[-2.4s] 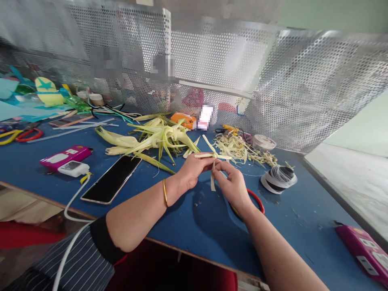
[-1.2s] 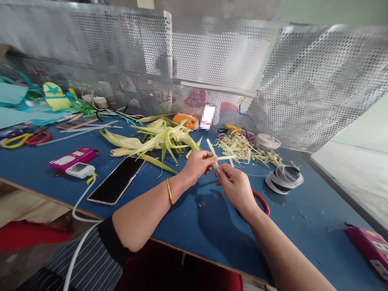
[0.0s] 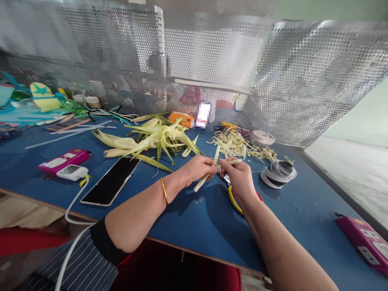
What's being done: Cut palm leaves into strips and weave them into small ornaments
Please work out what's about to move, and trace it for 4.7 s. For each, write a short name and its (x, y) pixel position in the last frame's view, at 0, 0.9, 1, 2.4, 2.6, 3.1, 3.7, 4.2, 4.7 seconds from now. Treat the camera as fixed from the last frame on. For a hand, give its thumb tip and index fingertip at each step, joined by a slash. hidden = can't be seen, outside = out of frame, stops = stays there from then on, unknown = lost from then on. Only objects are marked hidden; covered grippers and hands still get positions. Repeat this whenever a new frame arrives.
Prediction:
pale green woven leaf strips: (216, 167) (219, 170) (219, 169) (211, 157) (209, 157) (217, 164) (220, 170) (218, 164) (213, 159)
left hand: (225, 171)/(215, 175) (224, 177)/(221, 181) (225, 176)/(221, 180) (210, 158)/(214, 157) (209, 160)/(212, 155) (218, 160)/(224, 168) (227, 170)/(226, 175) (221, 164)/(225, 166) (218, 162)/(222, 159)
right hand: (219, 158)/(222, 165) (220, 161)/(223, 168) (220, 161)/(223, 167) (215, 163)/(217, 174) (215, 164)/(214, 172) (225, 156)/(220, 157) (225, 157)/(223, 160) (239, 148)/(234, 155) (214, 168)/(213, 175)

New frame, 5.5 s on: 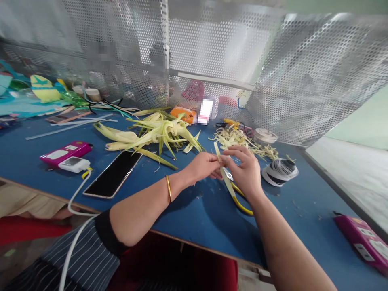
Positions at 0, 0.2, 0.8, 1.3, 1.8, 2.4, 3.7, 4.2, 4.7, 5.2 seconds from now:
pale green woven leaf strips: (221, 162) (222, 169) (216, 155) (214, 154) (218, 159) (222, 164) (215, 150) (214, 153) (215, 156) (213, 152)
left hand: (226, 164)/(227, 169) (227, 169)/(226, 176) (223, 157)/(222, 157) (220, 155)/(219, 155) (221, 154)/(225, 162) (228, 162)/(226, 167) (215, 151)/(220, 148) (215, 151)/(218, 153) (221, 158)/(221, 157) (216, 156)/(217, 152)
right hand: (224, 155)/(223, 155) (223, 158)/(223, 162) (225, 157)/(228, 163) (218, 164)/(224, 177) (229, 150)/(224, 160) (233, 150)/(228, 155) (221, 154)/(216, 155) (221, 158)/(219, 166) (221, 159)/(218, 166) (218, 159)/(217, 167)

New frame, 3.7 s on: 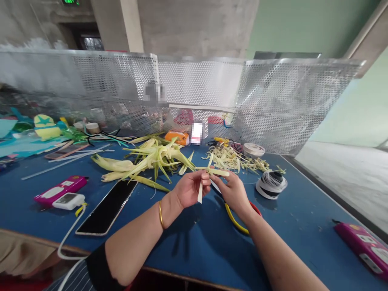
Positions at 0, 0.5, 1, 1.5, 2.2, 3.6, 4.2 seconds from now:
pale green woven leaf strips: (207, 171) (208, 173) (209, 176) (206, 173) (214, 183) (215, 181) (220, 179)
left hand: (207, 172)/(211, 168) (209, 172)/(211, 173) (214, 178)/(215, 176) (209, 176)/(209, 173) (217, 180)/(218, 185) (213, 179)/(216, 181) (222, 191)/(221, 189)
right hand: (213, 175)/(210, 175) (215, 178)/(214, 186) (215, 179)/(213, 185) (211, 180)/(212, 188) (218, 172)/(215, 176) (224, 171)/(228, 180) (222, 175)/(222, 182)

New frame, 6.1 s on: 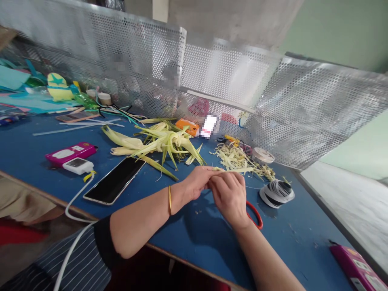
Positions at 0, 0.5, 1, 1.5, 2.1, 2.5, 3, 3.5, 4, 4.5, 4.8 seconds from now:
pale green woven leaf strips: (219, 171) (222, 174) (215, 167) (220, 176) (221, 174) (217, 170) (219, 172) (221, 173) (222, 176) (221, 180) (221, 179)
left hand: (227, 173)/(224, 175) (226, 172)/(224, 175) (218, 166)/(214, 169) (224, 180)/(222, 182) (231, 180)/(224, 177) (216, 172)/(214, 167) (217, 173)/(216, 167) (219, 177)/(218, 171) (222, 179)/(220, 173) (222, 183)/(224, 178) (222, 183)/(224, 176)
right hand: (215, 181)/(211, 182) (226, 174)/(226, 179) (224, 174)/(224, 173) (228, 173)/(226, 180) (228, 174)/(229, 184) (222, 176)/(224, 171) (223, 181)/(220, 176) (225, 174)/(227, 180) (224, 178)/(227, 185) stops

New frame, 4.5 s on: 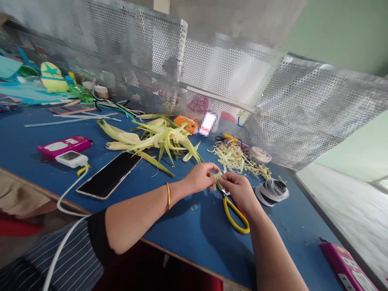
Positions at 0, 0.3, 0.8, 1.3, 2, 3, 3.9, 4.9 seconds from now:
left hand: (218, 180)/(220, 175) (218, 180)/(221, 174) (216, 173)/(218, 165) (217, 175)/(219, 168) (217, 176)/(218, 172) (218, 178)/(217, 169) (217, 183)/(219, 169) (223, 183)/(222, 186)
right hand: (219, 179)/(222, 186) (219, 177)/(222, 185) (220, 172)/(223, 171) (219, 175)/(220, 175) (222, 175)/(220, 178) (221, 174)/(216, 174) (221, 176)/(220, 170) (222, 175)/(222, 179)

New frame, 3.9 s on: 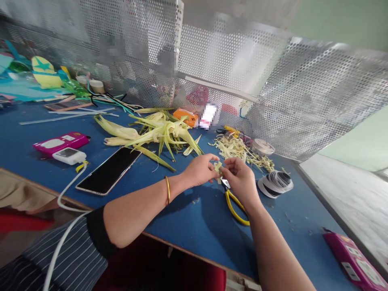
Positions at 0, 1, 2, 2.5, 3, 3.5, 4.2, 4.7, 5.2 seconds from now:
pale green woven leaf strips: (218, 168) (223, 176) (223, 180) (221, 186) (222, 169) (220, 169) (215, 163) stops
left hand: (218, 176)/(220, 162) (224, 176)/(224, 179) (223, 189)/(217, 191) (234, 192)/(220, 192) (231, 175)/(223, 178) (226, 174)/(222, 179) (224, 160)/(222, 169) (224, 165)/(218, 168) (226, 159)/(219, 164)
right hand: (222, 169)/(222, 163) (223, 168)/(224, 172) (227, 165)/(226, 171) (222, 164)/(222, 172) (234, 154)/(229, 162) (229, 159)/(228, 167) (235, 161)/(232, 157) (217, 171)/(211, 173) (211, 174)/(207, 179)

